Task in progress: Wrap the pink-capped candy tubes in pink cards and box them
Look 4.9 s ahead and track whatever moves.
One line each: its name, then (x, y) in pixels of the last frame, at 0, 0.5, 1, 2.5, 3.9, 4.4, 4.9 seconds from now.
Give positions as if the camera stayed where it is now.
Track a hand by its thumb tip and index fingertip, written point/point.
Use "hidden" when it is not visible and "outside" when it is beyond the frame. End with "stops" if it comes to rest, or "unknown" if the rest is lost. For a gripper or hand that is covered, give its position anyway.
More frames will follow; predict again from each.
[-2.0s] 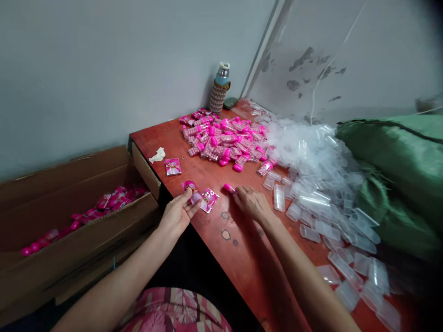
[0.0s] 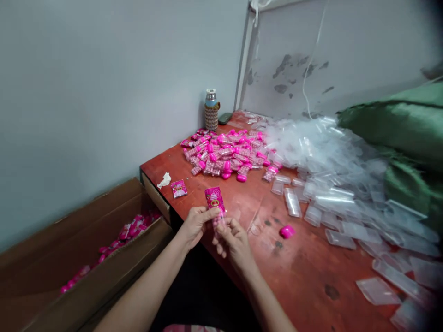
pink-capped candy tube: (219, 219) (222, 222) (135, 207) hidden hidden hidden hidden
pink printed card: (215, 199) (214, 203) (140, 200) hidden hidden hidden hidden
pink-capped candy tube: (271, 172) (271, 172) (271, 172) (271, 172) (267, 168) (228, 204) (220, 261)
pink printed card: (217, 216) (217, 216) (217, 216) (218, 213) (208, 210) (206, 216) (198, 213)
left hand: (220, 210)/(220, 218) (224, 215)/(224, 222) (153, 206)/(165, 201) (218, 213)/(222, 215) (211, 208)/(209, 212) (204, 211)/(208, 216) (201, 212)/(200, 218)
right hand: (219, 224)/(220, 227) (231, 228)/(228, 223) (233, 222)/(232, 226) (227, 208)/(231, 202) (263, 172)/(269, 170) (220, 208)/(226, 206) (225, 233)/(216, 237)

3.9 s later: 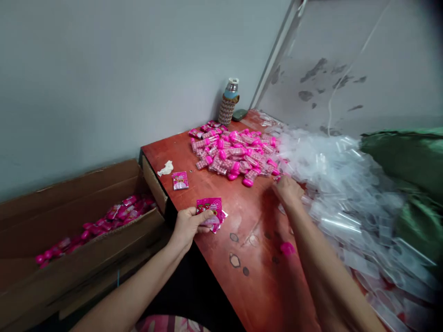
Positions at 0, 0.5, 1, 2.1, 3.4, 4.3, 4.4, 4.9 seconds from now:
pink-capped candy tube: (278, 178) (232, 209) (213, 271) (221, 239) (224, 241) (221, 243) (221, 242) (225, 244)
pink printed card: (209, 211) (205, 217) (197, 213) (208, 216) (223, 216) (216, 214) (216, 213) (220, 215)
left hand: (214, 211)/(211, 213) (207, 212)/(209, 218) (202, 212)/(200, 218) (213, 214)/(213, 218) (228, 230)/(227, 239) (223, 228)/(224, 233) (223, 227)/(225, 231) (228, 234)/(227, 236)
right hand: (273, 182)/(279, 180) (223, 211)/(229, 210) (226, 242)/(215, 243) (225, 237)/(228, 228) (227, 239)/(236, 226) (220, 253)/(222, 250) (220, 253)/(223, 249) (224, 253)/(225, 249)

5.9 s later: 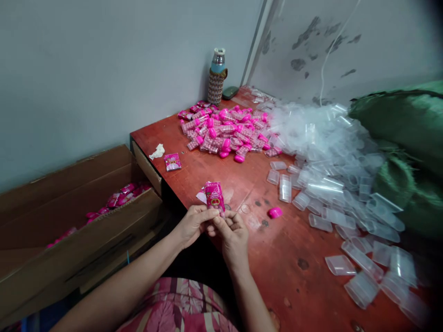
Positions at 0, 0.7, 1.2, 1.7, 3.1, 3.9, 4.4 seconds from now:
pink-capped candy tube: (217, 207) (119, 177) hidden hidden hidden hidden hidden
pink-capped candy tube: hidden hidden hidden hidden (251, 161) (225, 203) (222, 201)
pink printed card: hidden (212, 191) (212, 191) (215, 190) (198, 180) (213, 186) (218, 182)
left hand: (217, 210)/(219, 218) (143, 161)/(138, 153) (166, 157)/(161, 145) (216, 195)/(220, 188) (199, 181)/(200, 181) (217, 186)/(217, 191) (222, 190)/(222, 193)
right hand: (216, 217)/(221, 214) (211, 214)/(213, 218) (217, 215)/(217, 219) (231, 200)/(232, 201) (248, 162)/(247, 166) (225, 210)/(224, 209) (221, 211)/(222, 207)

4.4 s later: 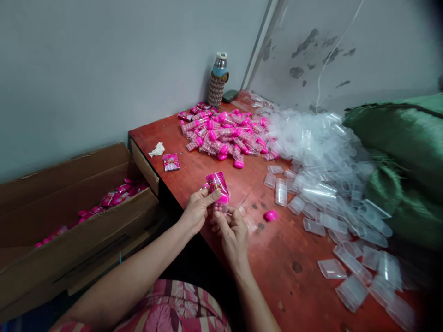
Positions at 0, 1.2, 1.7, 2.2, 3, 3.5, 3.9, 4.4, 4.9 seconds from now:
pink-capped candy tube: (221, 204) (154, 174) hidden hidden hidden hidden hidden hidden hidden
pink printed card: (217, 184) (147, 169) hidden hidden hidden hidden hidden hidden hidden
pink-capped candy tube: (238, 159) (238, 159) (238, 159) (238, 159) (238, 159) (237, 165) (233, 178) (198, 202) (196, 202)
pink printed card: (206, 193) (206, 193) (207, 192) (214, 191) (195, 184) (189, 186) (186, 185) (192, 185) (196, 184)
left hand: (221, 192)/(220, 195) (142, 174)/(167, 175) (205, 195)/(209, 190) (211, 195)/(214, 190) (196, 183)/(196, 185) (188, 187)/(189, 186) (185, 184)/(185, 184) (193, 185)/(194, 186) (200, 189)/(200, 194)
right hand: (219, 213)/(220, 210) (216, 208)/(218, 210) (220, 205)/(219, 211) (219, 190)/(222, 184) (241, 162)/(239, 160) (238, 170)/(241, 162) (236, 184)/(243, 182) (205, 207)/(206, 209) (203, 206)/(205, 208)

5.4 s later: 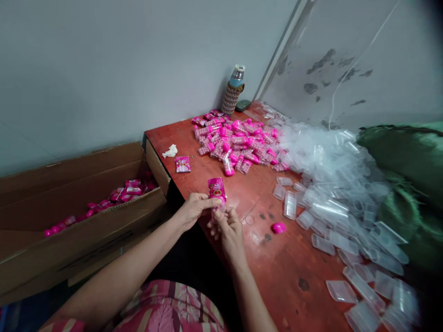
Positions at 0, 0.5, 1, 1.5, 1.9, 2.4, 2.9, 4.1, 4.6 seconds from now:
pink-capped candy tube: (219, 206) (216, 207) (209, 209) hidden hidden hidden hidden hidden hidden
pink printed card: (217, 189) (213, 189) (207, 199) hidden hidden hidden hidden hidden hidden
pink-capped candy tube: (228, 165) (228, 165) (228, 165) (228, 165) (228, 165) (228, 165) hidden (219, 207) (219, 206)
pink printed card: (217, 198) (217, 198) (217, 198) (217, 198) (217, 199) (214, 198) (198, 192) (208, 190) (215, 187)
left hand: (221, 201)/(219, 207) (220, 201)/(218, 206) (214, 215)/(213, 223) (205, 200)/(203, 188) (213, 199)/(217, 194) (213, 197)/(217, 202) (199, 191)/(198, 194) (209, 190)/(212, 197) (220, 195)/(218, 199)
right hand: (218, 211)/(218, 212) (219, 215)/(220, 213) (211, 216)/(217, 216) (224, 209)/(222, 215) (226, 204)/(227, 209) (219, 196)/(223, 191) (227, 167)/(221, 165) (216, 210)/(213, 214) (216, 210)/(214, 213)

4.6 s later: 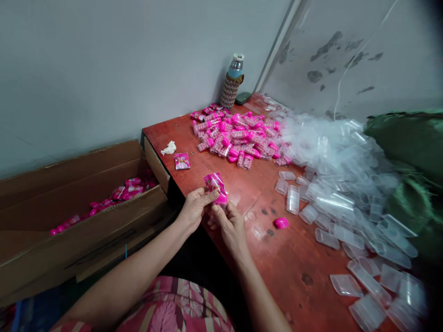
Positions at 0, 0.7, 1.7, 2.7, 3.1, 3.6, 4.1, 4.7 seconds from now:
pink-capped candy tube: (219, 203) (218, 205) (213, 204) (206, 206) (133, 175) hidden hidden hidden
pink printed card: (214, 184) (217, 185) (210, 188) (201, 195) (117, 175) hidden hidden hidden
left hand: (219, 192)/(218, 195) (221, 198)/(221, 200) (216, 200)/(214, 204) (208, 206)/(208, 213) (147, 177)/(153, 176) (214, 198)/(219, 191) (216, 198)/(219, 192) (219, 194)/(222, 191)
right hand: (216, 207)/(214, 211) (216, 207)/(214, 213) (213, 209)/(211, 215) (210, 213)/(213, 209) (209, 208)/(209, 209) (227, 204)/(226, 209) (229, 204)/(228, 208) (226, 192)/(229, 185)

